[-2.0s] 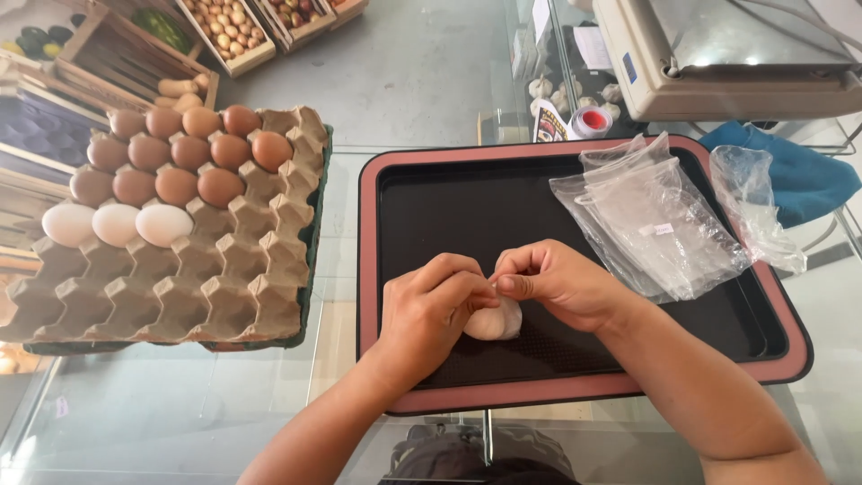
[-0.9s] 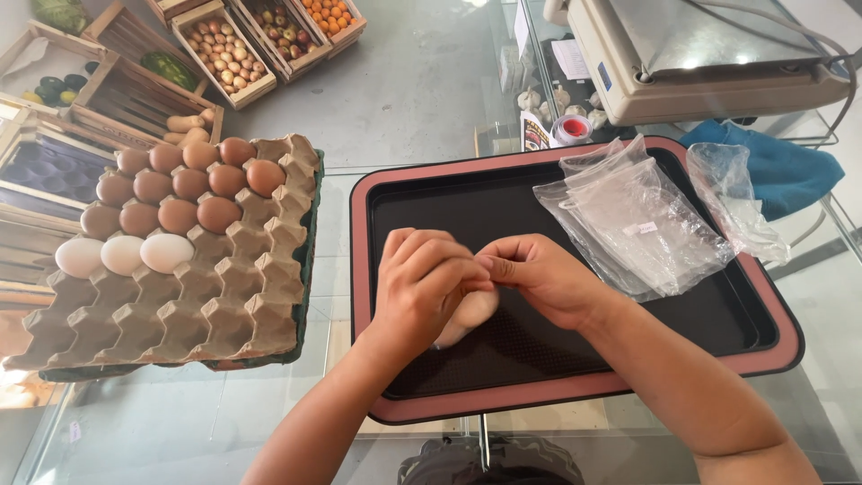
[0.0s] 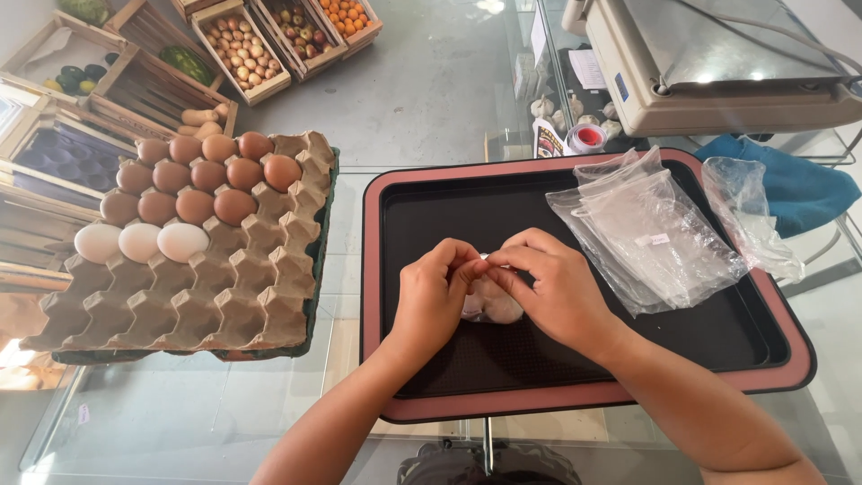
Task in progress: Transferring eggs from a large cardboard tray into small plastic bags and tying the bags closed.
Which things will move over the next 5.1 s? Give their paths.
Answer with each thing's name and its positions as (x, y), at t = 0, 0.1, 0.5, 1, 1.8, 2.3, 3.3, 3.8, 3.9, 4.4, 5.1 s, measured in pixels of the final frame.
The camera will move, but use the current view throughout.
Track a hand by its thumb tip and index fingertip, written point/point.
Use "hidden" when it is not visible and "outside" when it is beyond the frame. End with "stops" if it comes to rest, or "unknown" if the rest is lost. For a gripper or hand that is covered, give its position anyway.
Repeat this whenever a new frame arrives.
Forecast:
plastic bag of three white eggs: (493, 299) (492, 300) (494, 297) (497, 302) (497, 314) (498, 303) (416, 207) stops
small clear plastic bag: (644, 229) (644, 229) (644, 229) (644, 229) (644, 229) (644, 229) (644, 229) (639, 232) (640, 232) (492, 384) (476, 442)
left hand: (483, 260)/(478, 268) (483, 256)/(480, 261) (477, 253)/(475, 254) (489, 286)/(473, 243) (488, 276)/(486, 281) (484, 273)/(474, 277) (387, 250)/(386, 245) (392, 247)/(392, 247) (401, 246)/(401, 246) (476, 298)/(463, 296) (478, 411)/(454, 347)
right hand: (493, 269)/(488, 263) (491, 266)/(488, 261) (488, 261)/(486, 258) (488, 261)/(496, 264) (491, 271)/(498, 287) (496, 252)/(497, 263) (421, 188)/(415, 169) (640, 198)/(634, 185) (634, 189)/(633, 187) (513, 280)/(521, 284) (524, 368)/(519, 343)

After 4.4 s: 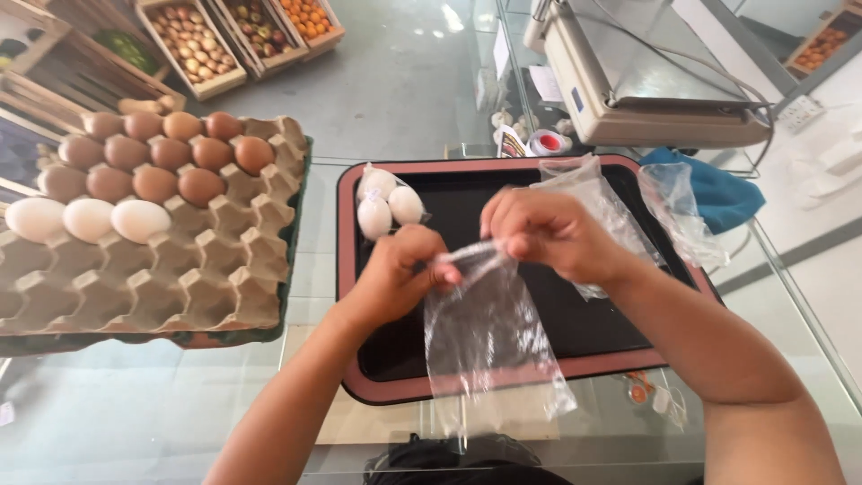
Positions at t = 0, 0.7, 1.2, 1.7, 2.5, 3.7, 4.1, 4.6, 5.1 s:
small clear plastic bag: (489, 337) (477, 391) (462, 415) (349, 283) (300, 270) (331, 273) (337, 269) (345, 265) (340, 280)
white egg: (140, 220) (140, 220) (140, 220) (140, 220) (140, 198) (384, 264) (385, 265) (386, 266) hidden
white egg: (89, 218) (89, 218) (89, 218) (89, 218) (89, 218) (89, 218) (83, 226) (355, 197) (380, 272)
left hand: (460, 273)/(446, 273) (468, 373)/(442, 317) (425, 390)/(423, 389) (394, 301)/(395, 300) (372, 283)/(358, 253) (387, 281)/(380, 284) (368, 274)/(364, 303) (395, 290)/(393, 282) (393, 291)/(366, 257)
right hand: (503, 246)/(506, 256) (516, 322)/(507, 305) (538, 438)/(433, 352) (425, 294)/(413, 277) (136, 218)/(126, 179) (185, 241)/(174, 212) (92, 237)/(95, 210) (355, 216)/(355, 179) (385, 286)/(382, 254)

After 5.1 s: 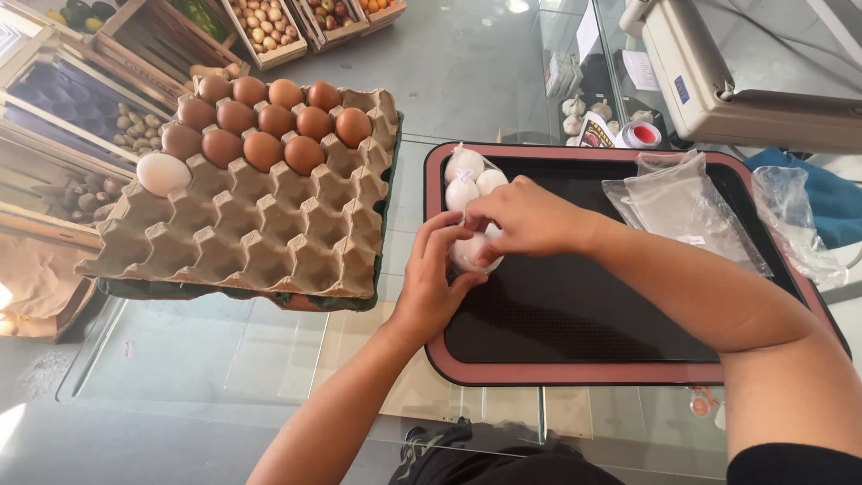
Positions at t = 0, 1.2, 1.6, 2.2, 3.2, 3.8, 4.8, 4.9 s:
small clear plastic bag: (475, 251) (487, 266) (504, 222) (477, 248) (516, 253) (538, 266) (559, 258) (559, 250)
white egg: (163, 174) (163, 174) (159, 169) (478, 186) (527, 246) (549, 260) (560, 269) (562, 270)
left hand: (486, 270)/(466, 233) (493, 284)/(496, 243) (496, 283)/(492, 272) (481, 273)/(467, 243) (502, 241)/(505, 235) (525, 250)/(496, 265) (563, 315)/(571, 313) (573, 294)/(588, 283)
right hand: (475, 263)/(473, 232) (209, 203)/(169, 170) (167, 183)/(156, 149) (490, 205)/(475, 160) (552, 238)/(556, 231) (594, 244)/(588, 216) (607, 300)/(560, 278) (615, 301)/(571, 274)

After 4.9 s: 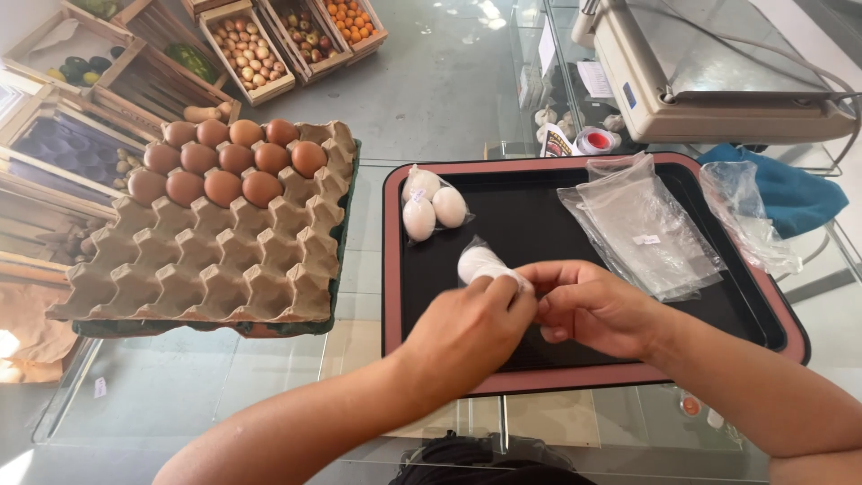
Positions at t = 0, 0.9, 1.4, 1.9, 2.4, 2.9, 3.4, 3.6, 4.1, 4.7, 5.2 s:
small clear plastic bag: (485, 267) (501, 298) (498, 294) (505, 298) (498, 291) (501, 304) (496, 293) (496, 299) (502, 255) (497, 186) (492, 188)
white egg: (490, 286) (505, 297) (499, 293) (511, 300) (505, 304) (495, 300) (498, 291) (489, 301) (507, 240) (496, 165) (490, 168)
left hand: (499, 308)/(513, 297) (501, 267)/(499, 262) (492, 254)/(487, 253) (503, 286)/(490, 245) (496, 285)/(485, 243) (495, 264)/(505, 271) (478, 281)/(476, 285) (482, 280)/(482, 279) (425, 233)/(428, 227) (414, 246)/(417, 236) (426, 260)/(420, 234)
right hand: (540, 313)/(501, 288) (507, 272)/(511, 267) (496, 268)/(491, 255) (516, 263)/(511, 266) (507, 279)/(504, 291) (502, 275)/(509, 282) (496, 244)/(511, 261) (494, 264)/(499, 270) (503, 215)/(500, 215) (488, 144)/(488, 142) (509, 139)/(503, 137)

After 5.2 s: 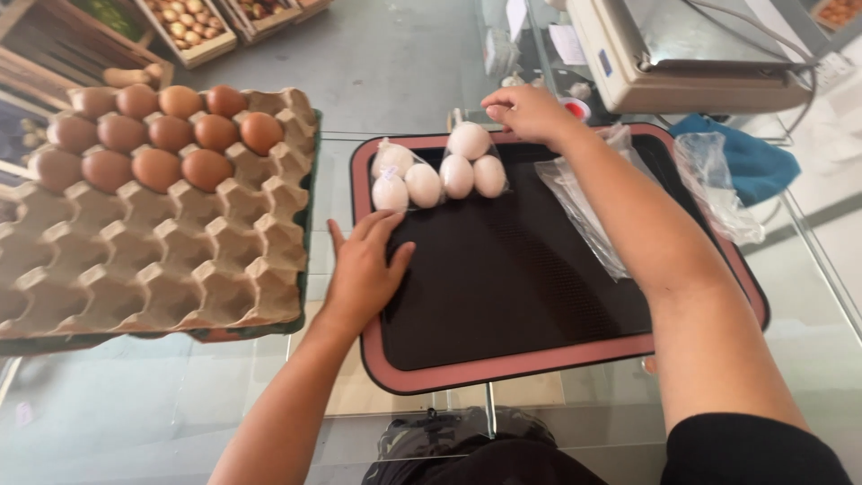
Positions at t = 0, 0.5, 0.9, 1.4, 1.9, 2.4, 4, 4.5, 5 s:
small clear plastic bag: (586, 209) (613, 211) (597, 187) (567, 325) (602, 427) (644, 448) (375, 428) (360, 371) (367, 301)
left hand: (408, 244)/(400, 217) (411, 232)/(416, 221) (434, 232)/(439, 214) (599, 279)/(537, 273) (570, 362)/(546, 381) (620, 475)/(601, 464) (366, 433)/(388, 406) (360, 405)/(383, 371) (357, 332)/(369, 324)
right hand: (490, 109)/(483, 107) (597, 166)/(589, 146) (622, 132)/(619, 91) (615, 251)/(606, 265) (617, 410)/(589, 348) outside/(658, 404) unknown

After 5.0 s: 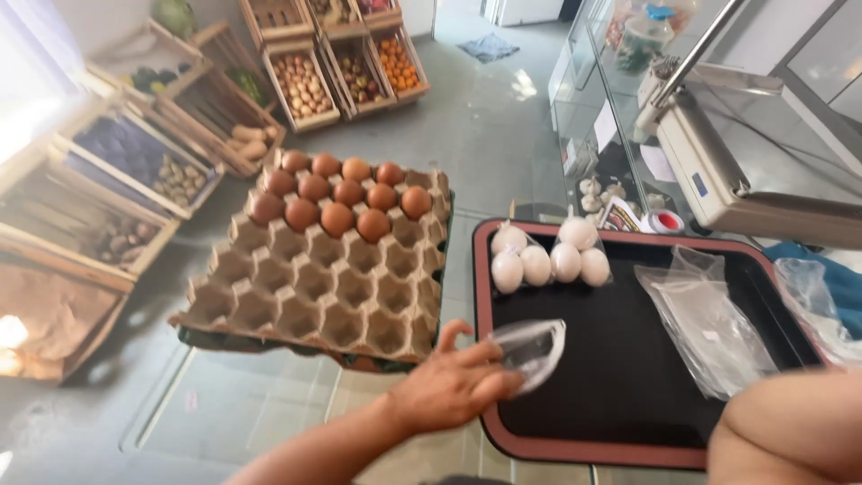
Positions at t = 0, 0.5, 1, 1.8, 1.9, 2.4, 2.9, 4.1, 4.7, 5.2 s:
small clear plastic bag: (528, 353) (535, 371) (535, 360) (552, 354) (557, 354) (548, 363) (543, 359) (541, 370) (545, 348) (530, 356)
brown egg: (415, 202) (416, 203) (547, 347) (548, 344) (546, 347) (548, 356) hidden hidden hidden hidden
brown egg: (373, 224) (373, 224) (373, 224) (373, 224) (373, 224) (368, 221) (564, 355) hidden (544, 344) hidden
brown egg: (381, 197) (381, 197) (381, 197) (381, 197) (381, 197) (381, 197) (381, 197) (376, 197) (449, 239) (546, 342)
left hand: (509, 379)/(519, 375) (508, 383)/(518, 393) (526, 373)/(543, 385) (540, 371)/(547, 370) (542, 372)/(548, 369) (524, 362)/(532, 358) (528, 363)/(530, 351) (537, 375)/(535, 363) (532, 371)/(527, 349) (532, 371)/(524, 327)

